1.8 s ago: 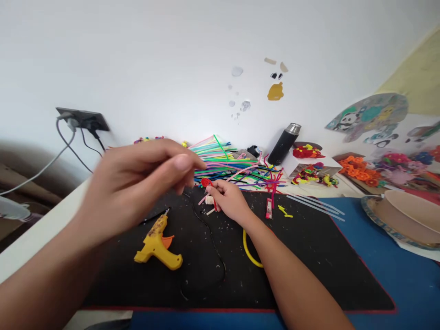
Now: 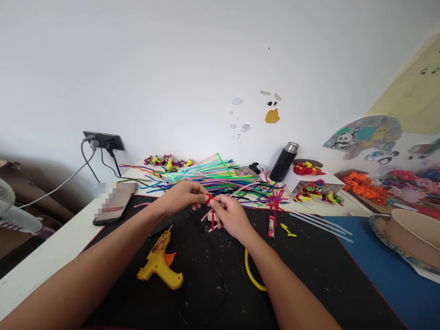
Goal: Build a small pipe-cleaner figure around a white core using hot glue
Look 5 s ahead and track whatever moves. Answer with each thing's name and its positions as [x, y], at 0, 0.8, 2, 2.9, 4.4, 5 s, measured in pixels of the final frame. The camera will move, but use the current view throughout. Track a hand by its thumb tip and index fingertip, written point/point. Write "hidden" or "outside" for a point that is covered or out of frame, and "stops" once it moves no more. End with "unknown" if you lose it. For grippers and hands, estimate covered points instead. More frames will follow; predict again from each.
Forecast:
small white cylindrical core: [210, 216] [210, 216] [210, 216] [210, 216] [210, 192] [209, 194]
left hand: [213, 199]/[208, 200] [213, 199]/[206, 204] [215, 197]/[207, 201] [214, 190]/[210, 197] [212, 197]/[213, 190] [211, 198]/[216, 194]
right hand: [210, 200]/[210, 208] [211, 201]/[210, 208] [210, 200]/[210, 208] [215, 195]/[215, 203] stops

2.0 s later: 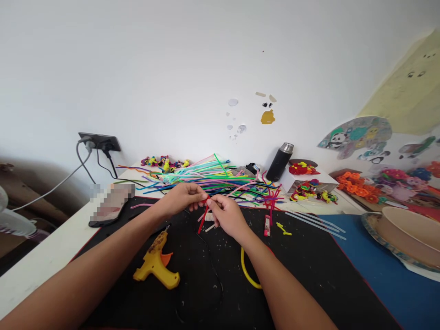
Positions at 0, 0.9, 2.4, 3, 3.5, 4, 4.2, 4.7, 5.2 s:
small white cylindrical core: [209, 217] [209, 217] [206, 192] [205, 194] [199, 179] [198, 180] [197, 179] [195, 177] [187, 170]
red and pink coiled pipe-cleaner piece: [207, 199] [209, 196] [212, 194] [210, 195] [214, 191] [211, 194] [209, 198] [204, 214] [204, 213]
left hand: [211, 197]/[203, 201] [210, 190]/[207, 197] [208, 197]/[210, 191] [207, 198]/[212, 194] [200, 180]/[200, 181] [200, 181]/[200, 179] [199, 181]/[199, 179] [198, 178]/[196, 179] [191, 171]/[191, 172]
right hand: [207, 200]/[206, 208] [211, 195]/[211, 203] [214, 193]/[214, 200] [213, 194]/[213, 203] [216, 192]/[216, 200] [212, 195]/[212, 203] [210, 197]/[211, 206] [209, 207]/[209, 210] [156, 280]/[170, 250]

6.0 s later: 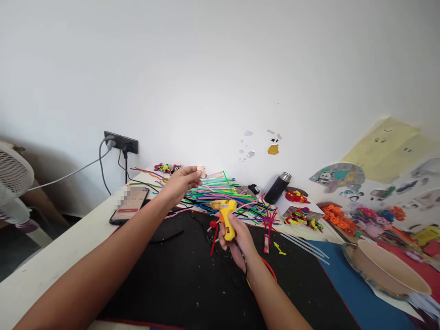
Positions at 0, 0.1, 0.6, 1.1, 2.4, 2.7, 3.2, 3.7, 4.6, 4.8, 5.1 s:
yellow hot glue gun: [226, 211] [234, 206] [235, 208] stops
small white cylindrical core: [201, 171] [203, 174] [207, 191] [214, 196] stops
left hand: [205, 173]/[204, 173] [207, 176]/[205, 175] [209, 194]/[208, 190] [217, 199]/[216, 195] stops
right hand: [228, 213]/[218, 218] [236, 206]/[225, 210] [232, 209]/[224, 217] [234, 208]/[227, 221] [232, 209]/[229, 230] stops

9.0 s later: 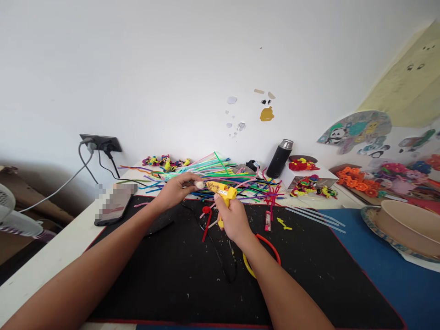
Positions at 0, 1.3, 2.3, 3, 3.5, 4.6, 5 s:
yellow hot glue gun: [223, 192] [220, 194] [219, 194] [217, 198] [187, 230] [172, 247] [172, 247]
small white cylindrical core: [199, 184] [198, 183] [198, 183] [190, 172] [188, 170] [192, 173] [195, 175]
left hand: [201, 186]/[203, 183] [201, 185]/[201, 182] [201, 185]/[201, 181] [193, 177]/[192, 172] [190, 174]/[190, 168] [192, 177]/[195, 171] [195, 180]/[197, 174]
right hand: [215, 194]/[219, 217] [212, 197]/[217, 219] [211, 197]/[216, 218] [208, 202]/[211, 215] [177, 242]/[193, 234] [204, 210]/[203, 206] [205, 212]/[207, 213]

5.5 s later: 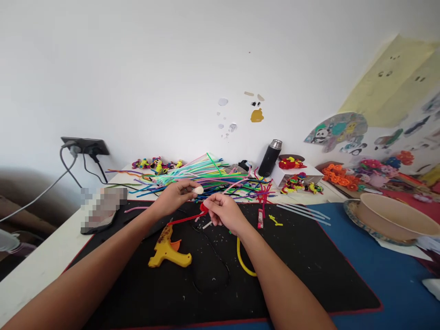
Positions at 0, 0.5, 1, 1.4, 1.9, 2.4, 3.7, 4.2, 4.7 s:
small white cylindrical core: [199, 190] [205, 197] [205, 198] [205, 198] [205, 197] [206, 195] [219, 213] stops
red and pink coiled pipe-cleaner piece: [203, 208] [211, 198] [211, 198] [210, 198] [210, 198] [212, 196] [226, 220] [226, 224] [225, 225]
left hand: [200, 194]/[201, 189] [208, 202]/[209, 197] [210, 202]/[211, 198] [210, 202]/[211, 197] [210, 200]/[211, 198] [210, 199]/[212, 196] [219, 216]/[223, 215] [221, 218]/[224, 217] [220, 219]/[223, 218]
right hand: [203, 201]/[206, 206] [213, 192]/[215, 196] [212, 192]/[215, 196] [211, 192]/[215, 197] [211, 192]/[215, 198] [217, 187]/[216, 196] [228, 182]/[212, 195] [229, 181]/[210, 196] [228, 182]/[209, 196]

